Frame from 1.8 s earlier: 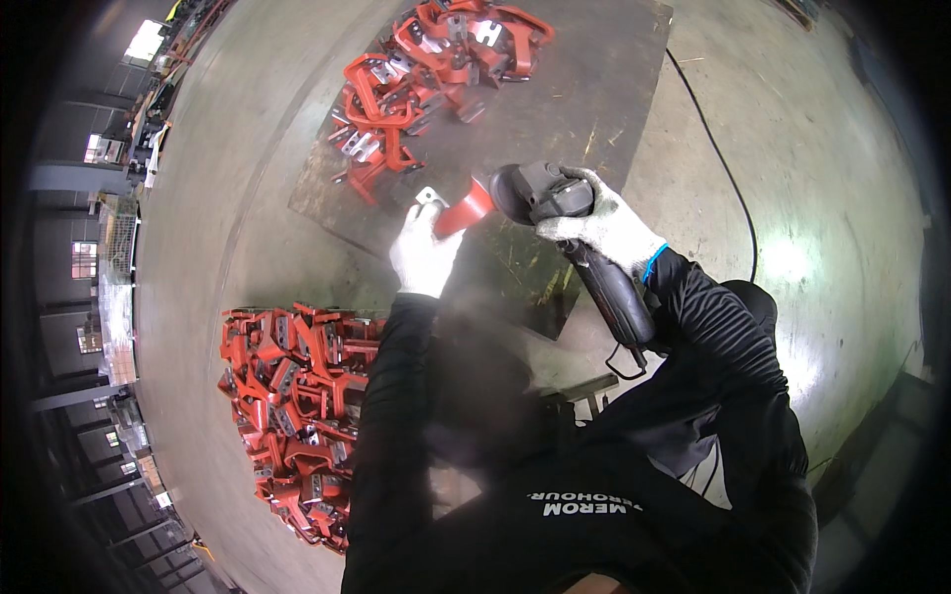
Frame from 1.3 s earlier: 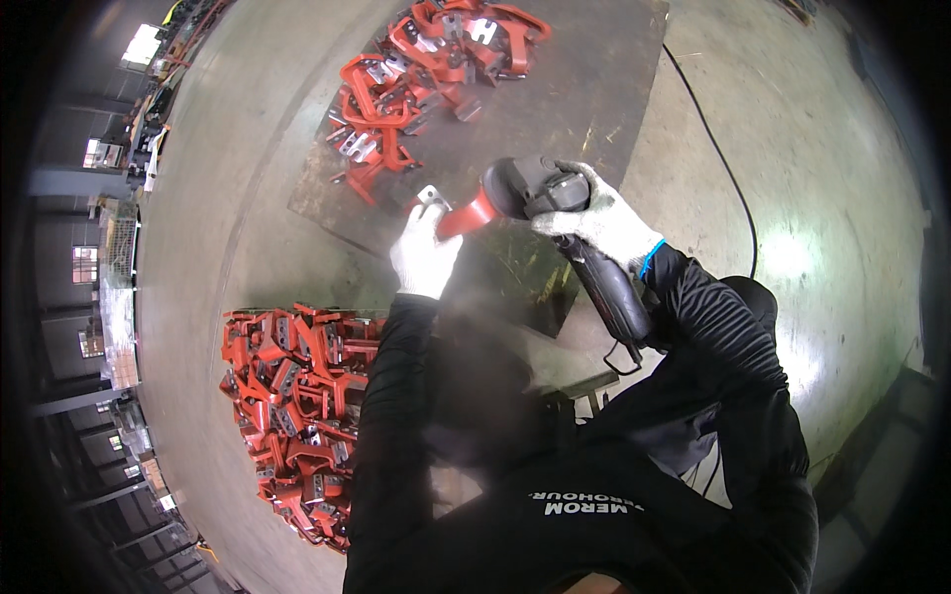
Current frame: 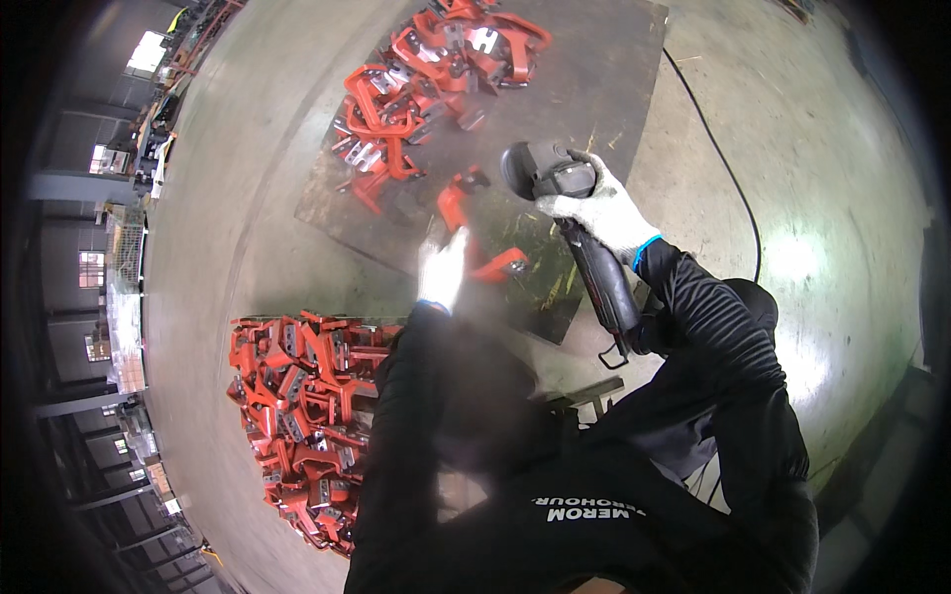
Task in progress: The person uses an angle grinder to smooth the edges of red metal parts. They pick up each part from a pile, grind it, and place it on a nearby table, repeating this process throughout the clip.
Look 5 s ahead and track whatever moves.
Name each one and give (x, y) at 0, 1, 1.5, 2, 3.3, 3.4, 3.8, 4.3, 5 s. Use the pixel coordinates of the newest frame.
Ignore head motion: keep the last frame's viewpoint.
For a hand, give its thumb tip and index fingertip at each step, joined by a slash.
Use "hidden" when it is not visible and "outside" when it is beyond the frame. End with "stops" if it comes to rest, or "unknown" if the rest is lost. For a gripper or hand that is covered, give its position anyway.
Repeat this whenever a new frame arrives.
black angle grinder: (575, 230) (573, 205) (559, 198) (542, 203) (546, 232) (540, 237) (555, 211) (569, 249) (564, 228)
red metal bracket: (468, 230) (500, 226) (522, 231) (487, 221) (449, 227) (439, 222) (439, 222) (468, 222) (465, 208)
left hand: (466, 230)/(458, 221) (482, 233)/(496, 221) (502, 229)/(518, 219) (470, 233)/(489, 223) (439, 218)/(437, 215) (435, 219)/(426, 213) (432, 217)/(425, 207) (440, 216)/(456, 211) (445, 212)/(460, 203)
right hand: (545, 200)/(566, 156) (547, 211)/(569, 147) (553, 233)/(550, 180) (544, 222)/(536, 188) (539, 263)/(538, 187) (533, 271)/(529, 195) (546, 247)/(556, 170) (538, 237)/(549, 181) (534, 232)/(557, 165)

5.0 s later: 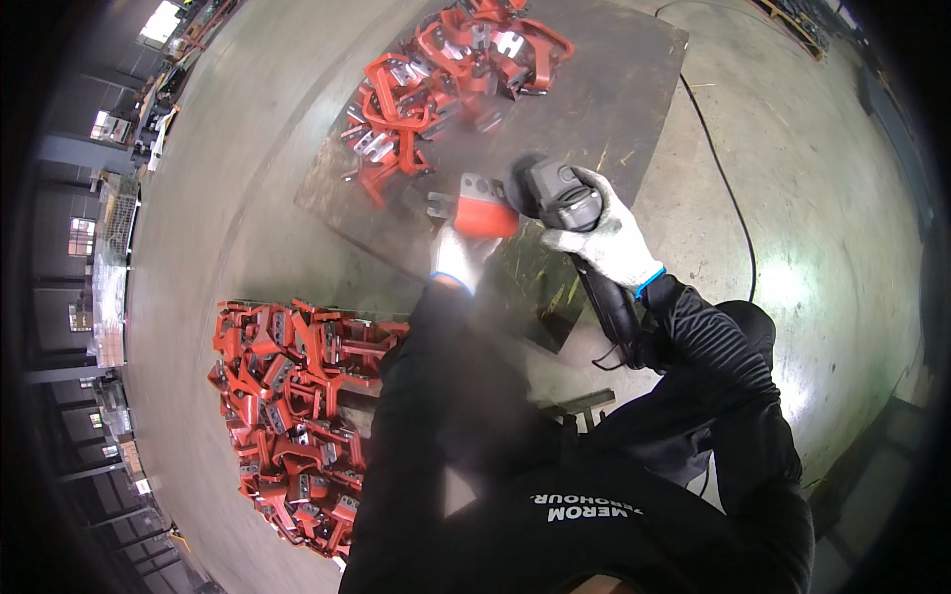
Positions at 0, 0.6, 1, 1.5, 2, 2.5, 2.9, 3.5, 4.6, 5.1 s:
black angle grinder: (580, 238) (556, 227) (576, 225) (570, 226) (604, 214) (547, 222) (538, 229) (575, 274) (561, 267) (563, 253)
red metal bracket: (475, 209) (476, 212) (462, 214) (457, 216) (492, 221) (500, 250) (503, 248) (505, 237) (507, 232) (510, 228)
left hand: (455, 212)/(470, 204) (465, 212)/(480, 201) (439, 214)/(455, 210) (431, 212)/(454, 211) (500, 225)/(486, 206) (490, 265)/(472, 240) (496, 259)/(482, 244) (503, 250)/(487, 230) (504, 246)/(492, 230) (508, 244)/(494, 231)
right hand: (550, 239)/(576, 175) (533, 254)/(553, 185) (555, 251)/(578, 186) (553, 257)/(565, 181) (581, 228)/(607, 177) (537, 239)/(552, 197) (501, 215)/(509, 210) (558, 281)/(578, 243) (530, 252)/(533, 211) (552, 273)/(561, 227)

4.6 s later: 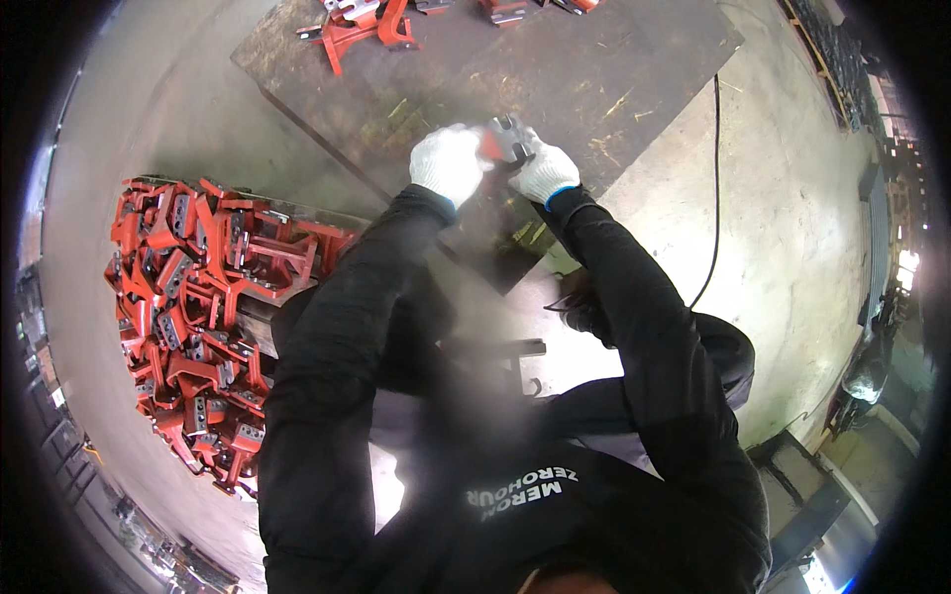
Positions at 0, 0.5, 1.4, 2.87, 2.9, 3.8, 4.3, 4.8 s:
black angle grinder: (535, 200) (548, 189) (535, 172) (757, 212) (756, 216) (694, 192) (685, 205) (667, 211)
red metal bracket: (495, 144) (501, 141) (502, 142) outside outside hidden hidden hidden
red metal bracket: hidden hidden hidden hidden hidden (256, 366) (251, 361) (271, 320)
left hand: (486, 160)/(476, 135) (492, 159)/(479, 138) (487, 161)/(478, 140) outside outside (282, 366)/(266, 372) (276, 360)/(271, 360) (275, 337)/(256, 324)
right hand: (505, 172)/(522, 129) (530, 207)/(556, 159) (515, 149)/(537, 120) (780, 180)/(772, 173) (783, 187)/(776, 177) (705, 128)/(703, 115) (696, 142)/(688, 143) (677, 167)/(679, 156)

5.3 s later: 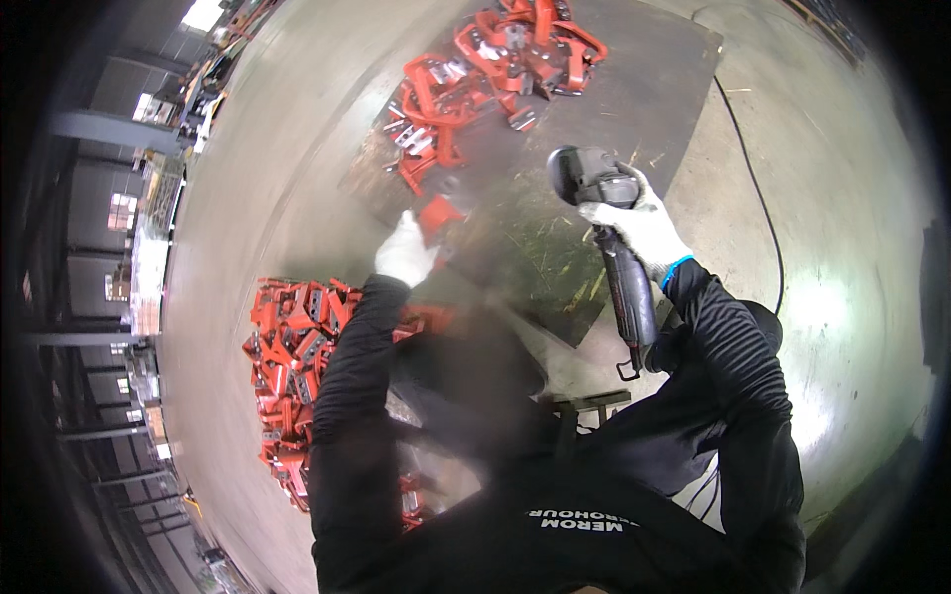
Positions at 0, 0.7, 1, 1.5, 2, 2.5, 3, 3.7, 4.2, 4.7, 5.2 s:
black angle grinder: (612, 238) (614, 258) (620, 272) (600, 258) (603, 265) (604, 264) (605, 268) (605, 268) (615, 250) (627, 266) (621, 248)
red metal bracket: (437, 214) (513, 225) (500, 209) (508, 203) (509, 205) (515, 218) (515, 219) (512, 209) (514, 214) (498, 224) (525, 254)
left hand: (437, 246)/(408, 217) (508, 241)/(491, 212) (499, 224)/(476, 204) (501, 225)/(485, 196) (503, 225)/(484, 199) (516, 233)/(498, 204) (514, 233)/(497, 199) (504, 226)/(490, 200) (514, 224)/(495, 199) (500, 222)/(465, 206) (502, 236)/(512, 238)
right hand: (587, 210)/(616, 169) (593, 213)/(593, 201) (599, 237)/(588, 234) (571, 240)/(591, 191) (570, 248)/(592, 198) (575, 245)/(589, 194) (575, 252)/(586, 206) (579, 255)/(586, 208) (595, 209)/(598, 195) (600, 227)/(604, 211) (593, 207)/(613, 172)

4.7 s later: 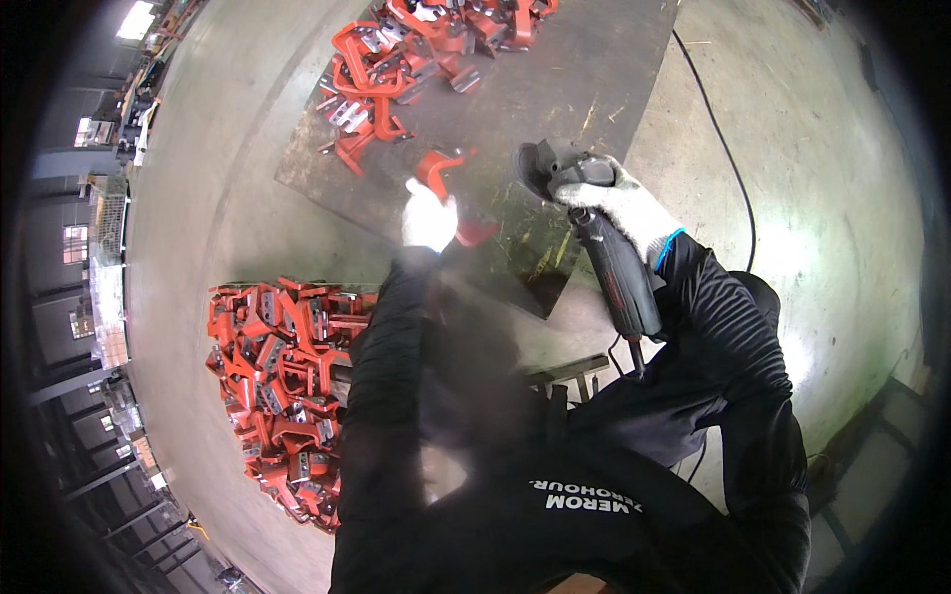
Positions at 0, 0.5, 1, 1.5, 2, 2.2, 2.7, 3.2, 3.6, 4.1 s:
black angle grinder: (600, 235) (593, 216) (576, 213) (583, 188) (544, 172) (543, 171) (544, 167) (567, 171) (593, 195) (561, 197)
red metal bracket: (449, 198) (482, 228) (504, 228) (493, 202) (524, 212) (526, 215) (516, 204) (515, 215) (498, 205) (462, 199)
left hand: (451, 195)/(410, 181) (455, 212)/(466, 212) (481, 203)/(493, 203) (462, 201)/(477, 193) (494, 197)/(511, 194) (497, 197)/(515, 193) (486, 207)/(500, 196) (485, 196)/(496, 196) (470, 193)/(482, 189) (435, 183)/(447, 188)
right hand: (567, 194)/(568, 175) (559, 173)/(577, 131) (539, 181)/(562, 125) (550, 193)/(576, 131) (555, 199)/(542, 136) (556, 198)/(543, 136) (546, 201)/(544, 138) (539, 191)/(563, 120) (559, 188)/(586, 132) (539, 226)/(555, 145)

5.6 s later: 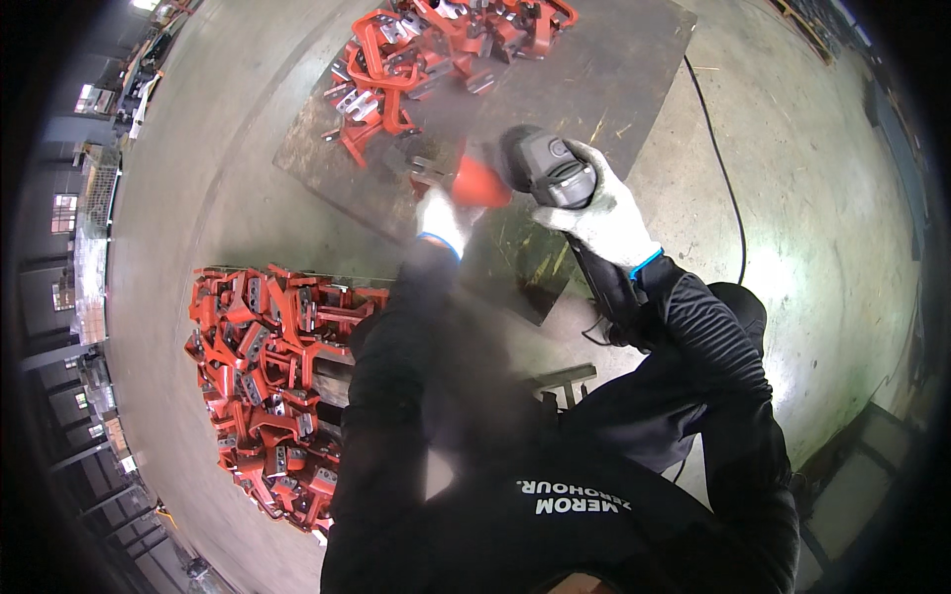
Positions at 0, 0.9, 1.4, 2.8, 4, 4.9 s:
black angle grinder: (572, 205) (569, 210) (578, 207) (532, 200) (565, 239) (544, 238)
red metal bracket: (464, 178) (464, 179) (457, 175) (494, 214) (500, 199) (505, 195)
left hand: (444, 174)/(459, 167) (445, 179)/(458, 170) (446, 175)/(460, 162) (485, 222)/(472, 199) (493, 214)/(480, 198) (496, 210)/(485, 197)
right hand: (542, 215)/(571, 151) (544, 234)/(566, 165) (552, 239)/(569, 161) (500, 182)/(511, 167) (552, 247)/(566, 204) (533, 254)/(537, 209)

